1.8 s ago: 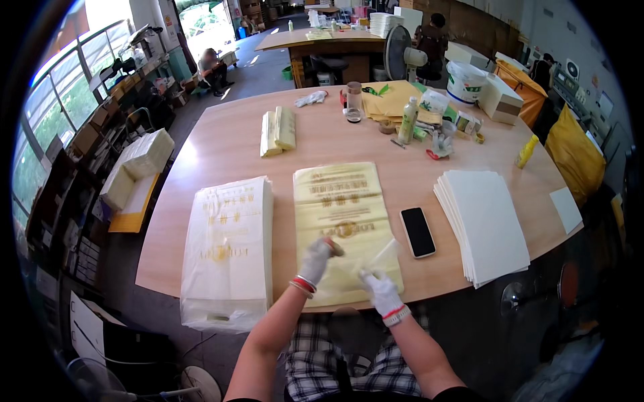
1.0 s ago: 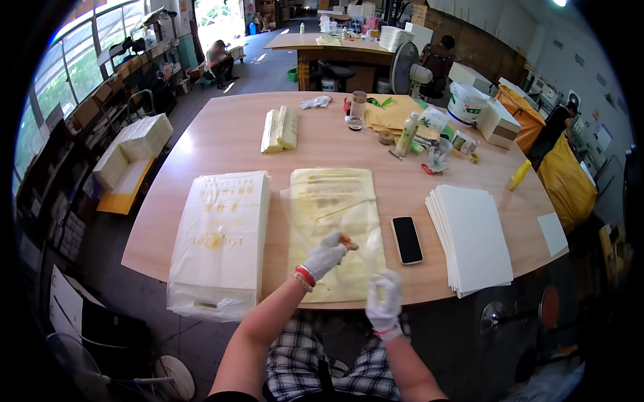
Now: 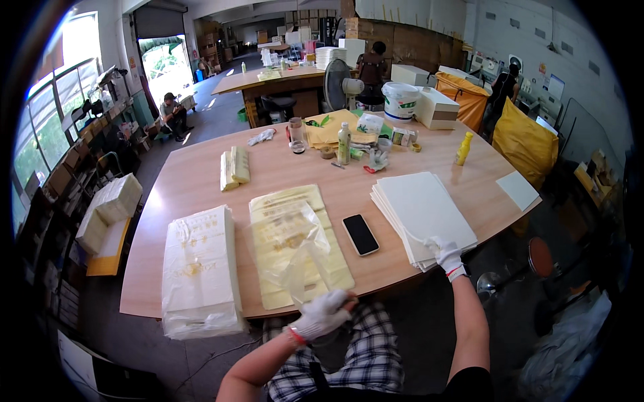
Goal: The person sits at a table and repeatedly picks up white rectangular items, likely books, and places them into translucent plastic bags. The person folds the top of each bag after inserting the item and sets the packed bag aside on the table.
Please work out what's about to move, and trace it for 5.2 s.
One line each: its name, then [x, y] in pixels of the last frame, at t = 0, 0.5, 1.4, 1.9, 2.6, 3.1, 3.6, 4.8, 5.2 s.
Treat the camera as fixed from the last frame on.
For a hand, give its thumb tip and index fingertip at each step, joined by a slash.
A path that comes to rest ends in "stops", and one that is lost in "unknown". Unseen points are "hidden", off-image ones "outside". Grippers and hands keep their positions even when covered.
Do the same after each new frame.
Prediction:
translucent plastic bag with gold print: [297, 246] [291, 254] [303, 253] [300, 257] [287, 306] [297, 295] [295, 295] [308, 313] [304, 313]
white rectangular sheet: [428, 211] [386, 288] [339, 301] [316, 311] [295, 327] [302, 320] [299, 315] [305, 308] [302, 309]
left hand: [352, 306]/[352, 298] [360, 321]/[357, 302] [353, 302]/[353, 279] [279, 312]/[275, 296] [278, 375]/[270, 372] [285, 366]/[274, 359] [280, 355]/[274, 352] [304, 361]/[307, 345] [308, 368]/[311, 356]
right hand: [423, 248]/[429, 235] [431, 294]/[416, 297] [365, 301]/[373, 289] [361, 294]/[359, 267] [358, 352]/[355, 336] [326, 251]/[328, 255] [343, 328]/[341, 309] [348, 376]/[354, 342] [410, 361]/[410, 345]

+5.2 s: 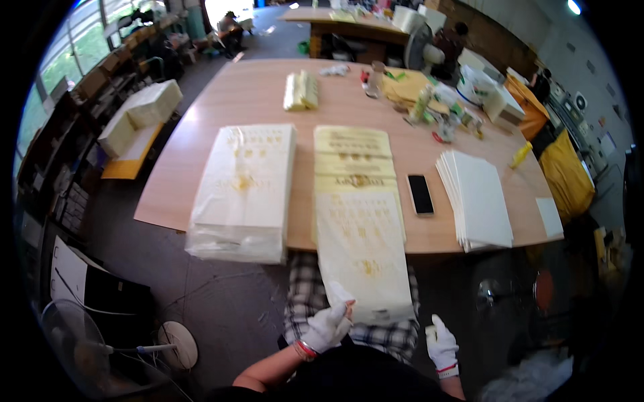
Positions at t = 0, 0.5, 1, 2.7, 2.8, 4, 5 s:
translucent plastic bag with gold print: [364, 256] [368, 261] [343, 218] [242, 189] stops
white rectangular sheet: [364, 251] [367, 256] [344, 213] [244, 179] stops
translucent plastic bag with gold print: [355, 178] [355, 178] [355, 178] [361, 172] [362, 171] [374, 186] [366, 203]
white rectangular sheet: [479, 199] [479, 199] [479, 199] [479, 199] [479, 199] [478, 204] [390, 251]
left hand: [348, 316]/[354, 303] [347, 325]/[353, 314] [337, 297]/[335, 300] [342, 180]/[345, 182] [345, 181]/[348, 181] [436, 258]/[440, 260] [398, 254]/[403, 241]
right hand: [430, 334]/[436, 317] [425, 333]/[430, 321] [380, 273]/[373, 264] [374, 240]/[383, 233] [377, 236]/[387, 228] [458, 244]/[460, 245] [406, 274]/[407, 256]

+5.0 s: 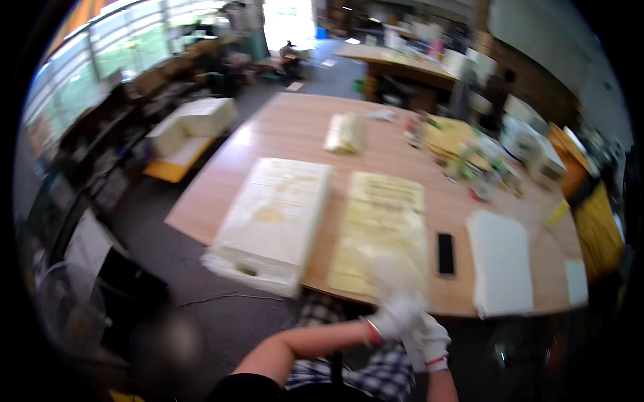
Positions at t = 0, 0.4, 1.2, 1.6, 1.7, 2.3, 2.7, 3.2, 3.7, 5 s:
translucent plastic bag with gold print: [387, 256] [374, 238] [375, 300] [371, 312] [371, 311] [299, 216] [278, 214] stops
white rectangular sheet: [402, 307] [369, 285] [361, 326] [369, 312] [374, 297] [304, 205] [281, 204] stops
translucent plastic bag with gold print: hidden hidden [383, 234] [383, 234] [383, 234] [383, 234] [383, 234] [387, 229] [411, 227] [435, 226]
left hand: [409, 311]/[417, 299] [373, 281]/[382, 269] [319, 346]/[314, 343] [311, 366]/[317, 359] [309, 360]/[312, 356] [241, 270]/[246, 270] [219, 261]/[219, 258] [374, 287]/[373, 283] [377, 274]/[371, 273] [377, 258]/[386, 235]
right hand: [413, 331]/[419, 314] [415, 277]/[427, 266] [392, 371]/[396, 354] [397, 382]/[402, 367] [398, 386]/[403, 370] [332, 290]/[336, 276] [290, 289]/[290, 288] [381, 335]/[378, 331] [382, 304]/[377, 299] [477, 315]/[500, 299]

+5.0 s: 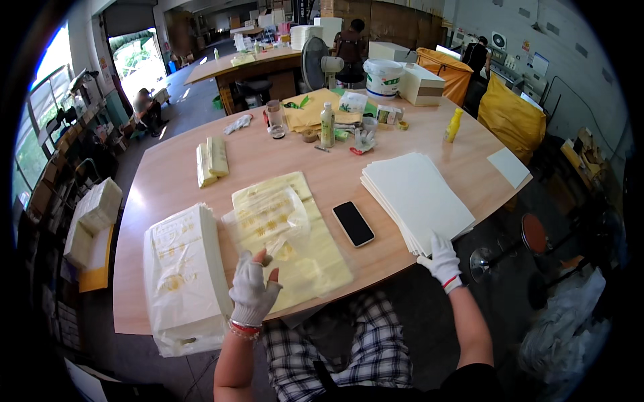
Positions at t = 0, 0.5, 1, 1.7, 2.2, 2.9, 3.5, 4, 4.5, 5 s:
translucent plastic bag with gold print: [274, 236] [277, 255] [281, 251] [279, 256] [283, 246] [304, 302] [303, 309] [205, 272] [183, 282] [183, 282]
white rectangular sheet: [422, 199] [416, 216] [390, 276] [341, 281] [315, 292] [318, 330] [301, 297] [204, 259] [181, 271] [181, 271]
left hand: [276, 274]/[266, 252] [376, 289]/[382, 284] [370, 319]/[357, 294] [340, 287]/[337, 271] [272, 279]/[268, 269] [287, 371]/[283, 365] [284, 375]/[286, 373] [185, 353]/[191, 352] [205, 355]/[204, 352] [324, 305]/[320, 301]
right hand: [419, 257]/[431, 232] [413, 264]/[412, 260] [402, 295]/[394, 288] [360, 298]/[363, 286] [348, 264]/[345, 247] [382, 357]/[373, 334] [383, 349]/[377, 338] [271, 311]/[264, 301] [274, 342]/[270, 339] [355, 325]/[351, 323]

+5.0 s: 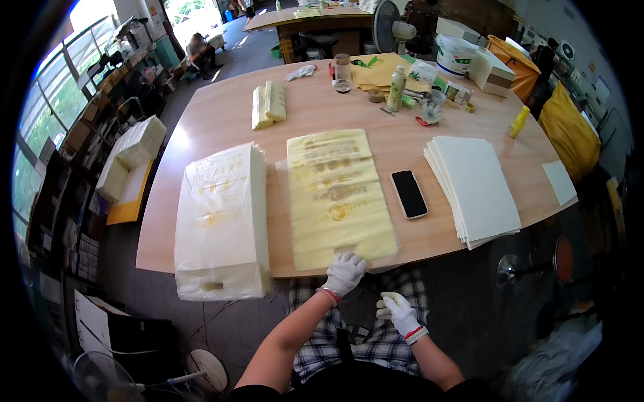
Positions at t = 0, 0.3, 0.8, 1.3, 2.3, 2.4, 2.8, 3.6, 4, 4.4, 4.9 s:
translucent plastic bag with gold print: [337, 199] [346, 194] [332, 192] [358, 207] [342, 225] [345, 228] [333, 233] [343, 215] [346, 225] [350, 280] [341, 276]
white rectangular sheet: [476, 187] [476, 187] [476, 187] [476, 187] [434, 253] [430, 254] [434, 237] [364, 261] [364, 280] [355, 295] [340, 264]
left hand: [363, 270]/[360, 265] [355, 263]/[354, 261] [351, 213]/[347, 202] [336, 236]/[327, 210] [411, 287]/[416, 278] [406, 294]/[411, 276] [394, 300]/[399, 272] [373, 266]/[377, 250] [314, 269]/[312, 264] [320, 352]/[313, 342] [302, 338]/[303, 336]
right hand: [387, 298]/[383, 294] [362, 263]/[358, 262] [354, 239]/[358, 234] [426, 250]/[435, 233] [455, 290]/[450, 286] [469, 279]/[460, 272] [426, 284]/[424, 271] [395, 242]/[408, 224] [403, 274]/[404, 240] [404, 337]/[404, 312] [402, 337]/[405, 319]

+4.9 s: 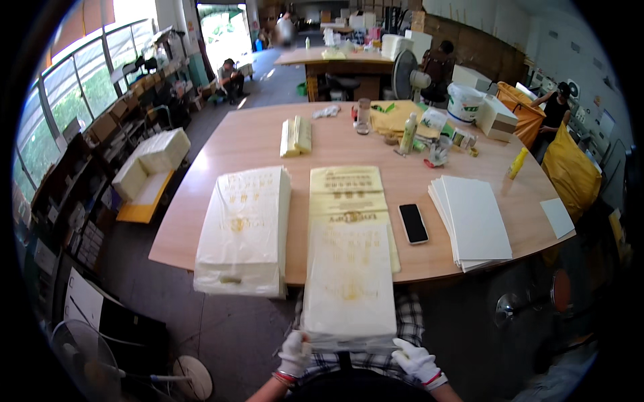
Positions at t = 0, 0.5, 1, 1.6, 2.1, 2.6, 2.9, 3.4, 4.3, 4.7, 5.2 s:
translucent plastic bag with gold print: [349, 286] [269, 225] [248, 230] stops
white rectangular sheet: [349, 278] [271, 214] [249, 221] stops
translucent plastic bag with gold print: [349, 211] [349, 211] [349, 211] [359, 214] [360, 206] [356, 206] [367, 213] [380, 224] [350, 230] [350, 222] [349, 232]
white rectangular sheet: [475, 218] [475, 218] [475, 218] [475, 218] [475, 218] [475, 218] [480, 221] [483, 219] [421, 274] [401, 279] [359, 282]
left hand: [306, 341]/[307, 339] [222, 278]/[229, 284] [268, 314]/[270, 314] [355, 264]/[352, 262] [330, 217]/[331, 219] [355, 237]/[356, 223] [341, 244]/[341, 227] [415, 297]/[420, 291] [388, 311]/[393, 288] [373, 233]/[374, 222] [371, 295]/[378, 285]
right hand: [400, 350]/[403, 334] [317, 281]/[313, 269] [311, 313]/[306, 313] [366, 312]/[360, 311] [375, 269]/[379, 267] [349, 271]/[355, 262] [449, 263]/[466, 239] [469, 242]/[473, 242] [416, 302]/[415, 299] [419, 316]/[419, 307] [397, 272]/[410, 259]

